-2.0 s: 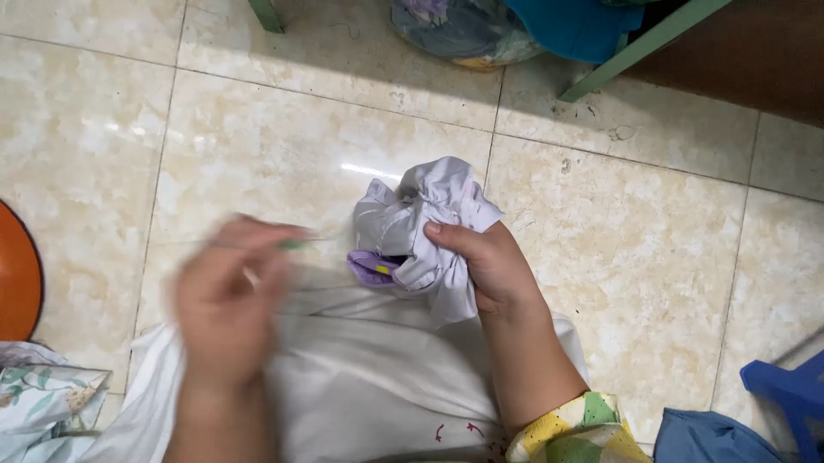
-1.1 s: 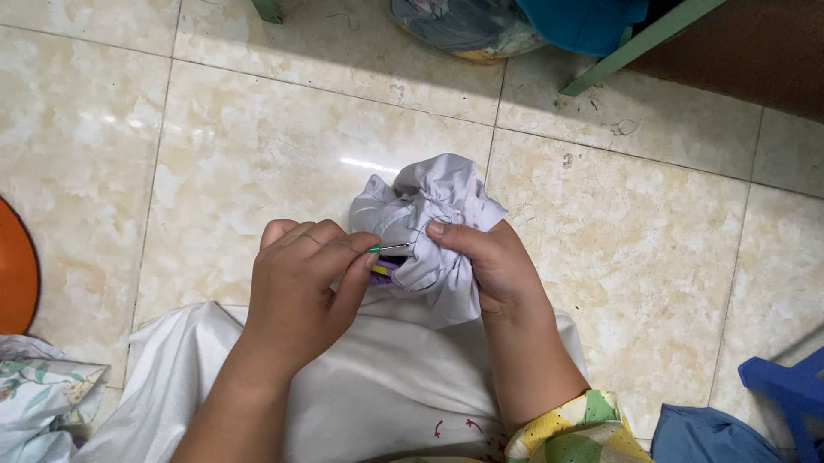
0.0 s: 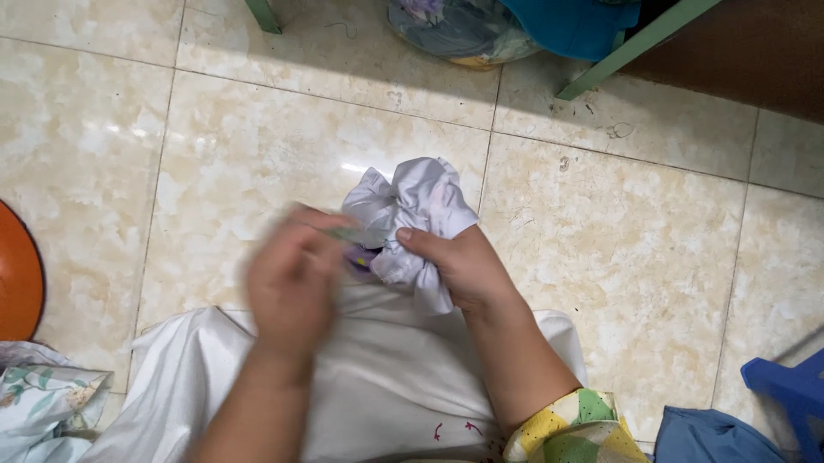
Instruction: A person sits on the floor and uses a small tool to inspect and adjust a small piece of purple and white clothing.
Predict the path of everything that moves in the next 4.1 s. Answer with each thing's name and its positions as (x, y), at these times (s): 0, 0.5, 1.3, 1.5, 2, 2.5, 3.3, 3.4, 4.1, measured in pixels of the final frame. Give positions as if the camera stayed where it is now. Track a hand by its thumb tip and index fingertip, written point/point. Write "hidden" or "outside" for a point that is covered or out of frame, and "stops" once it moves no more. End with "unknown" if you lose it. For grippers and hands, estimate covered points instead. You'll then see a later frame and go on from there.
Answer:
lavender garment with purple trim: (415, 225) (419, 233) (419, 232) (419, 230) (424, 234) (420, 236) (423, 233) stops
green-handled seam ripper: (342, 233) (365, 256) (33, 219) (8, 225) (387, 247) (366, 260) (359, 255) (369, 267) (372, 267)
left hand: (337, 236)/(351, 239) (374, 266)/(369, 242) (41, 192)/(60, 199) (10, 209)/(18, 199) (405, 261)/(405, 257) (391, 273)/(379, 294) (377, 272)/(365, 245) (367, 277)/(368, 261) (367, 275)/(370, 254)
right hand: (400, 238)/(402, 206) (428, 246)/(420, 209) (440, 238)/(422, 204) (444, 232)/(430, 203) (437, 245)/(428, 202) (420, 269)/(421, 212) (426, 255)/(420, 204) (428, 255)/(422, 196) (427, 262)/(429, 198)

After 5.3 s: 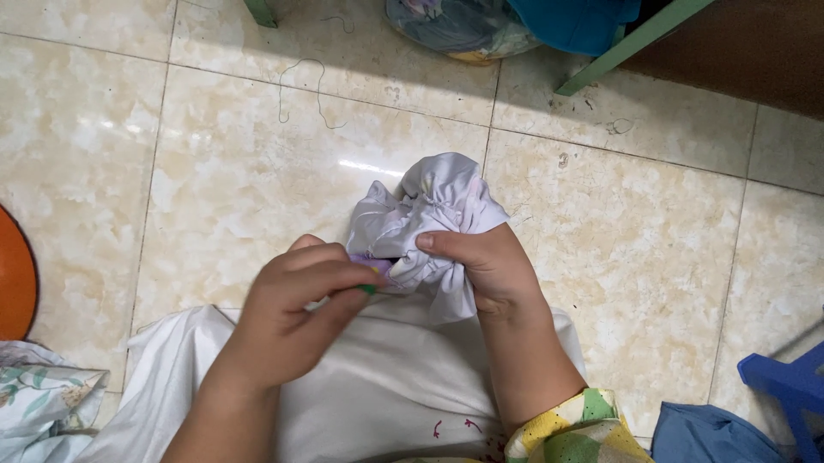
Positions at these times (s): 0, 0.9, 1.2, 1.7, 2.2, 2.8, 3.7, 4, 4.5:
green-handled seam ripper: (368, 288) (382, 283) (371, 261) (376, 258) (382, 271) (375, 241) (386, 254) (371, 253) (369, 247)
left hand: (371, 300)/(385, 287) (379, 293)/(391, 284) (369, 267)/(376, 259) (374, 265)/(381, 254) (380, 280)/(391, 272) (393, 253)/(392, 257) (407, 266)/(408, 272) (400, 256)/(389, 285) (394, 251)/(382, 285)
right hand: (426, 246)/(425, 192) (426, 246)/(425, 194) (431, 242)/(427, 193) (430, 242)/(428, 195) (421, 243)/(419, 199) (414, 231)/(421, 189) (433, 224)/(433, 188) (409, 291)/(406, 220) (415, 247)/(416, 202)

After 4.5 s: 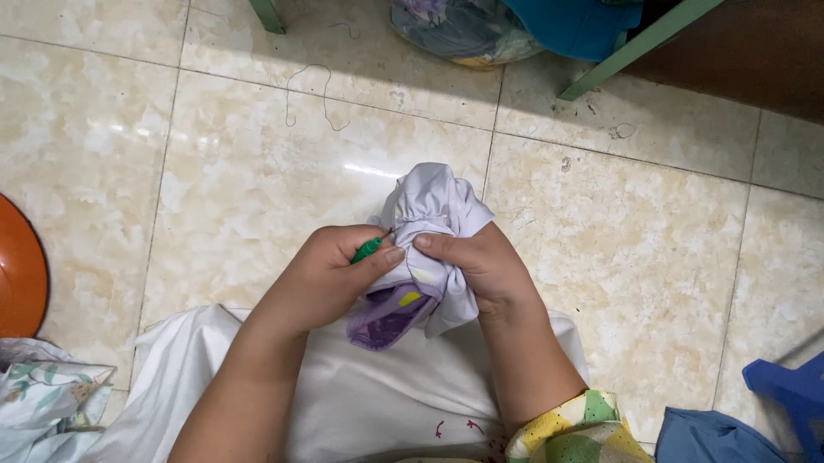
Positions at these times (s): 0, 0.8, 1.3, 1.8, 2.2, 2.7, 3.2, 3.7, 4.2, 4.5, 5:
lavender garment with purple trim: (425, 244) (437, 234) (437, 234) (435, 232) (435, 232) (434, 231) (434, 231) (433, 231) (431, 227) (425, 234) (430, 229)
green-handled seam ripper: (371, 247) (381, 268) (385, 271) (380, 268) (381, 264) (392, 277) (385, 261) (400, 290) (366, 232) (368, 235) (390, 266)
left hand: (396, 251)/(384, 285) (374, 278)/(377, 258) (378, 280)/(383, 264) (372, 276)/(378, 261) (378, 269)/(379, 256) (389, 286)/(398, 274) (381, 261)/(394, 256) (397, 286)/(408, 281) (396, 253)/(393, 226) (394, 234)/(395, 253) (408, 256)/(404, 236)
right hand: (416, 248)/(418, 202) (429, 252)/(441, 191) (430, 253)/(436, 193) (430, 244)/(437, 189) (432, 241)/(438, 192) (432, 236)/(437, 192) (422, 236)/(436, 189) (417, 237)/(433, 189) (409, 231)/(426, 183) (408, 274)/(410, 196) (417, 253)/(426, 194)

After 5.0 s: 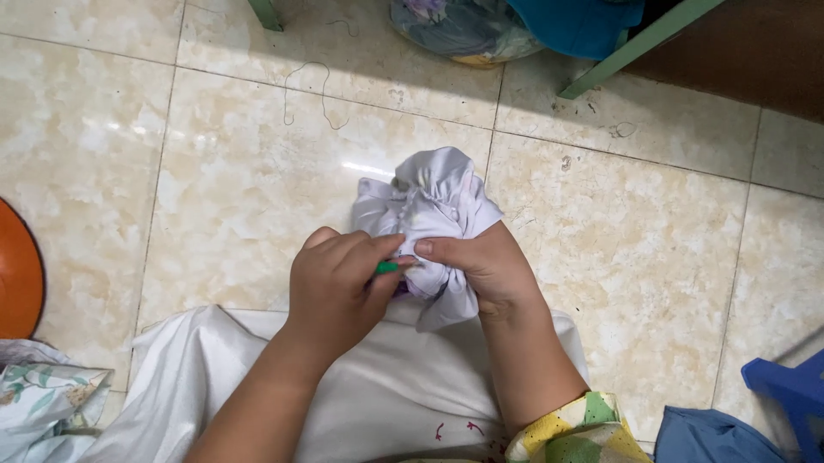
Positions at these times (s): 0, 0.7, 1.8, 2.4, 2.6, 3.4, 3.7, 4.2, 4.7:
green-handled seam ripper: (389, 266) (350, 249) (378, 272) (379, 281) (355, 271) (371, 282) (375, 266) stops
left hand: (407, 256)/(403, 236) (371, 251)/(377, 240) (370, 283)/(375, 262) (373, 293)/(390, 281) (353, 283)/(364, 265) (367, 295)/(383, 279) (370, 272)/(377, 261) (376, 274)/(382, 261) (377, 277)/(383, 264)
right hand: (416, 253)/(425, 194) (421, 240)/(425, 193) (427, 270)/(432, 187) (423, 272)/(430, 189) (423, 268)/(430, 184) stops

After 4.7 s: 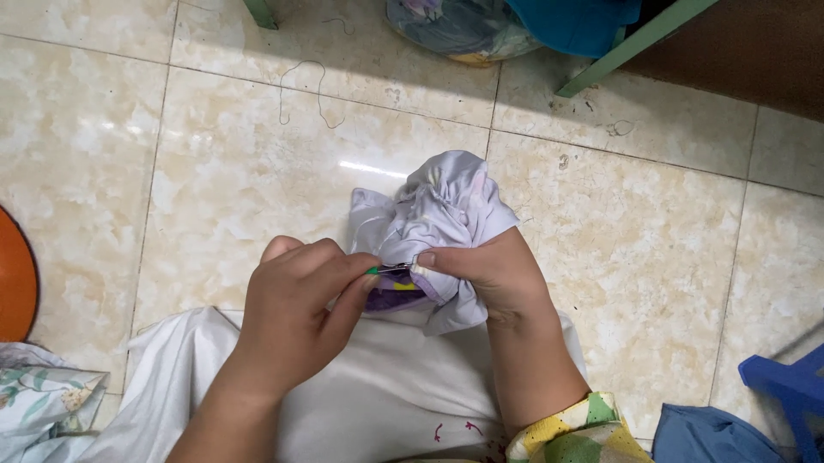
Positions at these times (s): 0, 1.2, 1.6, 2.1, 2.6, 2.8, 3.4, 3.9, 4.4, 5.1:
green-handled seam ripper: (376, 270) (378, 262) (383, 275) (379, 260) (358, 288) (377, 265) (379, 264) (380, 270) (390, 260) (363, 234)
left hand: (376, 278)/(383, 265) (373, 268)/(379, 257) (383, 285)/(394, 274) (374, 266)/(381, 256) (358, 299)/(374, 288) (374, 269)/(381, 261) (377, 273)/(388, 264) (382, 280)/(393, 271) (397, 262)/(405, 239) (391, 257)/(391, 223)
right hand: (427, 266)/(430, 195) (432, 258)/(432, 193) (426, 259)/(430, 194) (431, 253)/(433, 190) (429, 247)/(430, 192) (432, 250)/(433, 193) (431, 251)/(431, 195) (429, 254)/(429, 198) (424, 250)/(422, 198) (417, 250)/(421, 189)

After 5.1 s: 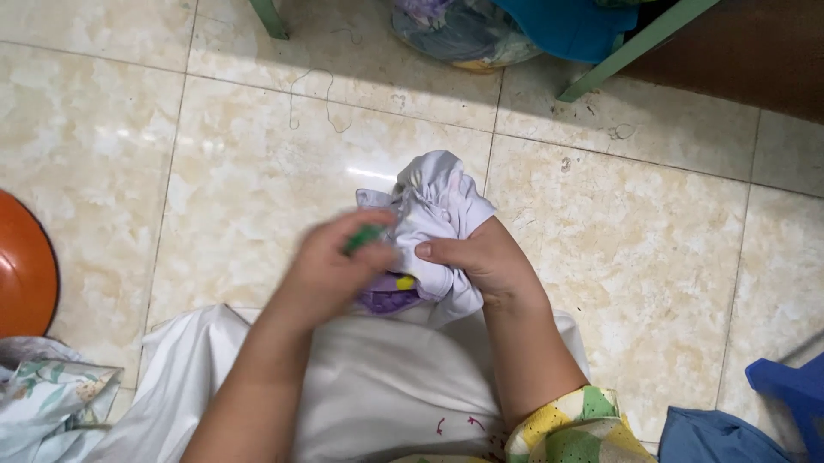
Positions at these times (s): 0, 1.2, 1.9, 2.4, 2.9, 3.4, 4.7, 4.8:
lavender garment with purple trim: (425, 234) (402, 221) (400, 224) (397, 221) (398, 215) (396, 210) stops
green-handled seam ripper: (366, 235) (366, 242) (395, 289) (377, 280) (367, 215) (375, 227) (401, 267) (400, 263)
left hand: (392, 258)/(393, 224) (392, 244)/(386, 275) (393, 297)/(389, 281) (378, 289)/(379, 274) (392, 224)/(368, 200) (390, 229)/(380, 215) (399, 278)/(403, 253) (397, 272)/(409, 248)
right hand: (418, 251)/(422, 192) (418, 255)/(407, 252) (437, 252)/(429, 258) (433, 268)/(427, 235) (448, 212)/(457, 195) (417, 222)/(420, 219) (423, 256)/(419, 247) (421, 256)/(417, 249)

